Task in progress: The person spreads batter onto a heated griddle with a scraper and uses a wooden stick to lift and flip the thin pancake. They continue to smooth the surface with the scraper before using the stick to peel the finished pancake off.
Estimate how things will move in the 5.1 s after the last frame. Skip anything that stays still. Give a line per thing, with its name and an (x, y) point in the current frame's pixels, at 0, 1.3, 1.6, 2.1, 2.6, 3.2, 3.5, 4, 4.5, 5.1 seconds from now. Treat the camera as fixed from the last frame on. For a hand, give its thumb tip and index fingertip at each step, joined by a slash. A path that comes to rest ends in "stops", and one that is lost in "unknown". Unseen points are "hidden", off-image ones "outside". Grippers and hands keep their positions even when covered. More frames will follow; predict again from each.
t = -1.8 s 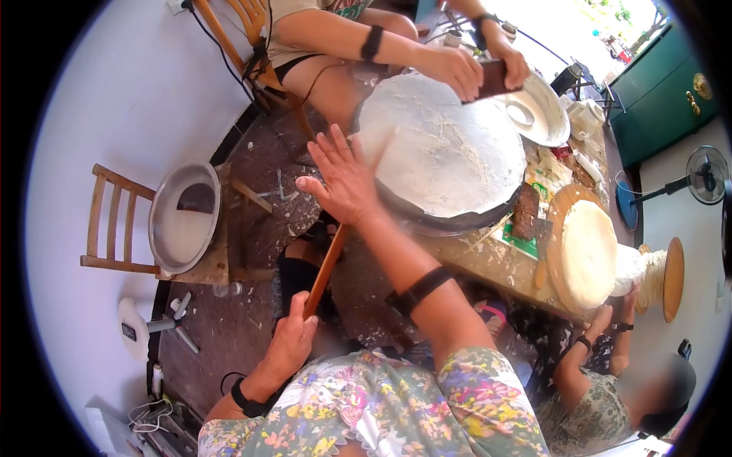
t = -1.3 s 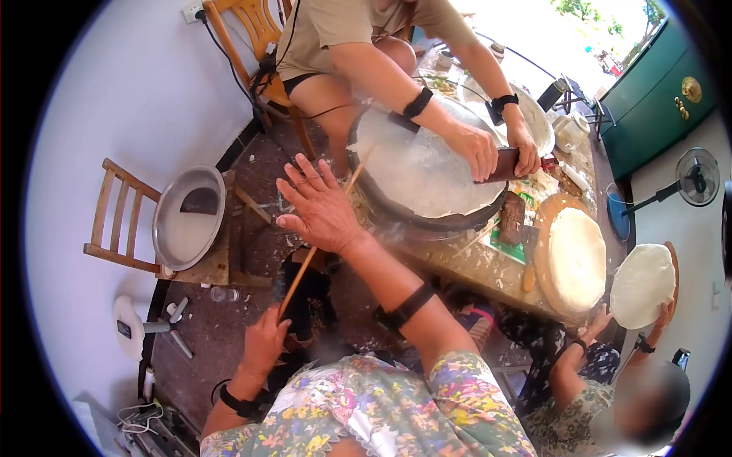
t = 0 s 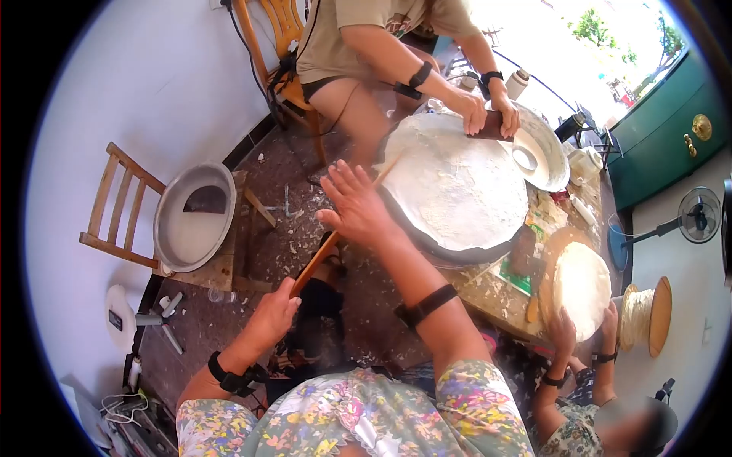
long flat wooden stick: (335, 238) (387, 328) (412, 342) (423, 343) (392, 268) (410, 292) (432, 293) (436, 287) (425, 196) (442, 166)
left hand: (298, 300)/(293, 289) (299, 373)/(304, 362) (315, 380)/(330, 367) (341, 388)/(356, 375) (327, 359)/(329, 333) (339, 355)/(336, 340) (352, 350)/(357, 335) (358, 340)/(368, 317) (378, 220)/(382, 207) (407, 167)/(405, 160)
right hand: (316, 214)/(326, 176) (498, 273)/(499, 267) (518, 285)/(520, 287) (497, 299)/(498, 303) (499, 310)/(494, 308) (555, 218)/(566, 214) (542, 263)/(551, 253) (529, 270)/(546, 254) (468, 186)/(487, 167) (487, 176)/(495, 170)

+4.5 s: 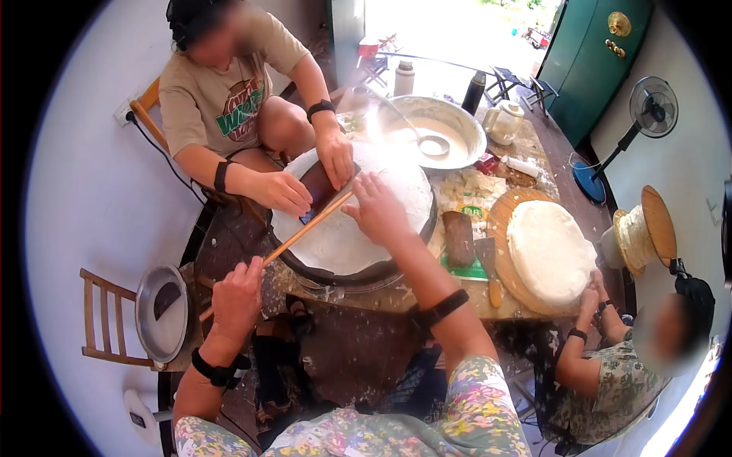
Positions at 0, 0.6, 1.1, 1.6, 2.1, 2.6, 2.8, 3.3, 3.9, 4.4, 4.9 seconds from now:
long flat wooden stick: (297, 235) (314, 198) (323, 215) (327, 241) (324, 289) (301, 268) (302, 269) (333, 307) (341, 306) (323, 294) (302, 289)
left hand: (260, 274)/(258, 261) (276, 215)/(273, 210) (277, 231)/(272, 229) (277, 260)/(269, 260) (270, 323)/(273, 334) (270, 309)/(263, 299) (277, 323)/(268, 315) (289, 361)/(294, 344) (314, 359)/(314, 328) (306, 344)/(304, 317) (289, 335)/(292, 313)
right hand: (344, 206)/(359, 178) (369, 185)/(382, 174) (375, 207)/(390, 191) (378, 228)/(395, 209) (354, 268)/(376, 236) (329, 255)/(347, 221) (319, 251)/(333, 220) (326, 285)/(338, 249) (335, 260)/(350, 226) (317, 244)/(329, 214) (294, 238)/(300, 212)

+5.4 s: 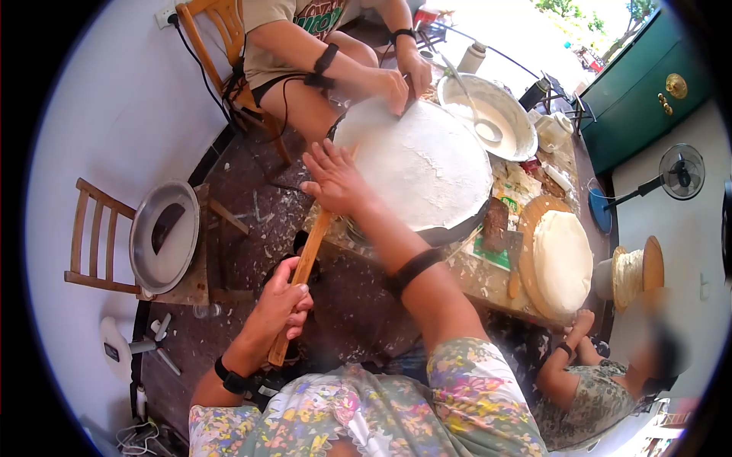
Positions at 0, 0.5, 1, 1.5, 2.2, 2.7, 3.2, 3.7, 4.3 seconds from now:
long flat wooden stick: (316, 238) (378, 288) (369, 257) (315, 261) (323, 289) (380, 207) (395, 166) (403, 209) (378, 215)
left hand: (307, 286)/(307, 263) (348, 340)/(349, 307) (358, 307)/(357, 277) (306, 328)/(306, 299) (280, 363)/(276, 347) (327, 248)/(336, 225) (354, 188)/(364, 173) (354, 233)/(367, 217) (320, 256)/(333, 233)
right hand: (303, 185)/(307, 154) (385, 201)/(379, 225) (363, 159)/(366, 183) (284, 186)/(297, 208) (279, 278)/(303, 281) (394, 171)/(409, 154) (429, 142)/(444, 137) (442, 187)/(460, 175) (413, 189)/(435, 171)

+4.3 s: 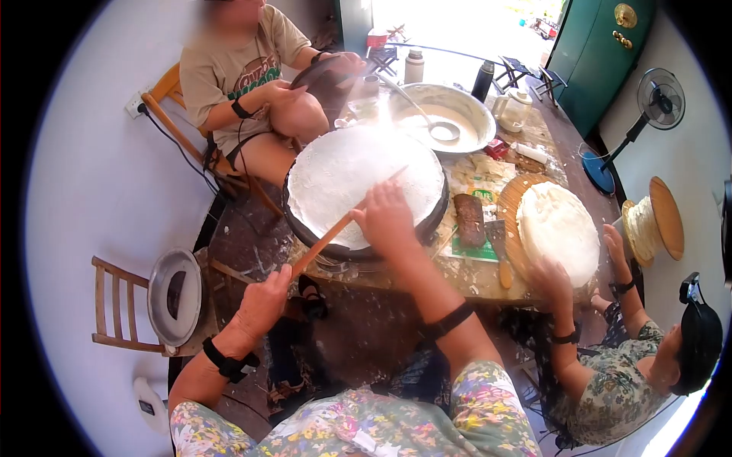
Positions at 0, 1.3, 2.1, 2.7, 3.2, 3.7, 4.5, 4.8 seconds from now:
long flat wooden stick: (324, 241) (358, 228) (345, 240) (322, 295) (355, 300) (364, 267) (340, 286) (345, 305)
left hand: (282, 287)/(287, 265) (312, 264)/(322, 239) (296, 272)/(306, 249) (274, 329)/(280, 309) (343, 341)/(350, 327) (364, 298)/(366, 294) (313, 323)/(317, 298) (316, 337)/(318, 314)
right hand: (351, 210)/(372, 187) (399, 190)/(413, 182) (386, 215)/(404, 198) (358, 272)/(377, 246) (349, 247)/(362, 218) (340, 208)/(354, 183) (330, 256)/(351, 215) (337, 276)/(356, 232)

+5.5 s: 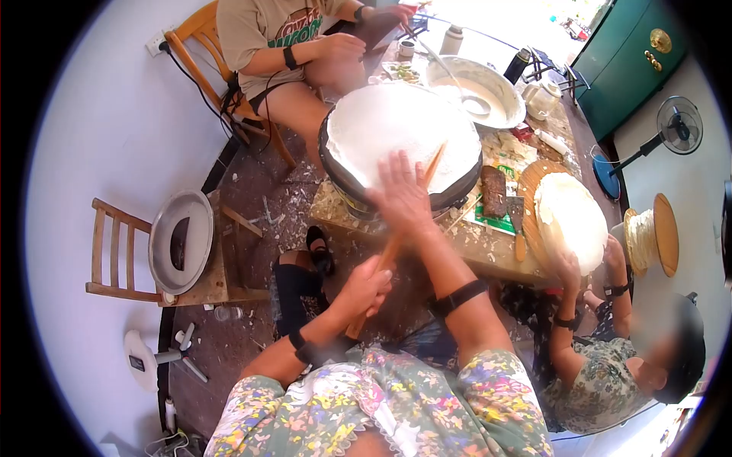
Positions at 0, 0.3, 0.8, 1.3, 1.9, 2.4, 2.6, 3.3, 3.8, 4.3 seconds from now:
long flat wooden stick: (392, 247) (360, 256) (334, 251) (320, 266) (332, 249) (350, 271) (349, 272) (340, 250) (363, 199) (356, 219)
left hand: (389, 271)/(394, 267) (360, 290)/(364, 286) (338, 284)/(342, 279) (301, 324)/(295, 311) (295, 328)/(296, 307) (305, 334)/(306, 313) (304, 335)/(306, 314) (307, 311)/(306, 288) (340, 238)/(342, 216) (329, 264)/(330, 238)
right hand: (365, 191)/(381, 157) (320, 216)/(332, 174) (290, 216)/(297, 176) (305, 285)/(304, 248) (323, 278)/(325, 258) (347, 290)/(345, 266) (349, 289)/(345, 266) (337, 268)/(342, 229) (365, 195)/(384, 164) (357, 218)/(376, 181)

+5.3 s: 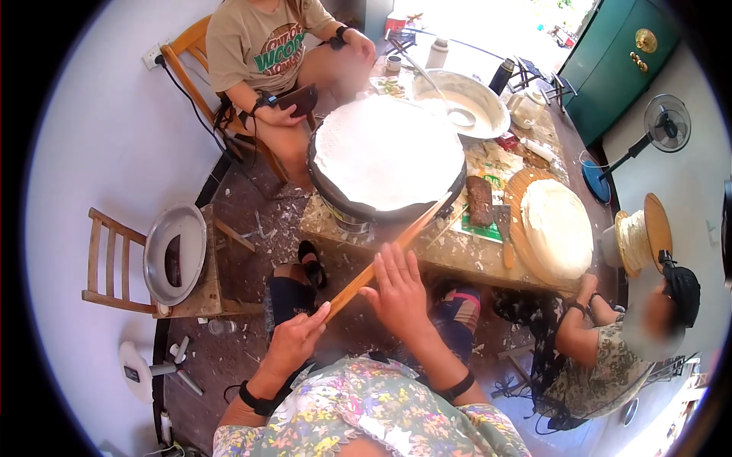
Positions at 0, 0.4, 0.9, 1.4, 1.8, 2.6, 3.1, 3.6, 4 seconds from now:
long flat wooden stick: (366, 275) (360, 288) (244, 298) (339, 312) (350, 317) (345, 319) (348, 320) (345, 316) (341, 315)
left hand: (323, 329)/(329, 305) (321, 342)/(324, 319) (247, 361)/(238, 341) (300, 370)/(299, 348) stops
right hand: (364, 288)/(380, 256) (359, 300)/(373, 268) (385, 332)/(388, 306) (389, 352)/(388, 337) (386, 353)/(384, 339) (385, 355)/(381, 343) (389, 356)/(386, 349) (402, 349)/(400, 343) (401, 349)/(398, 341)

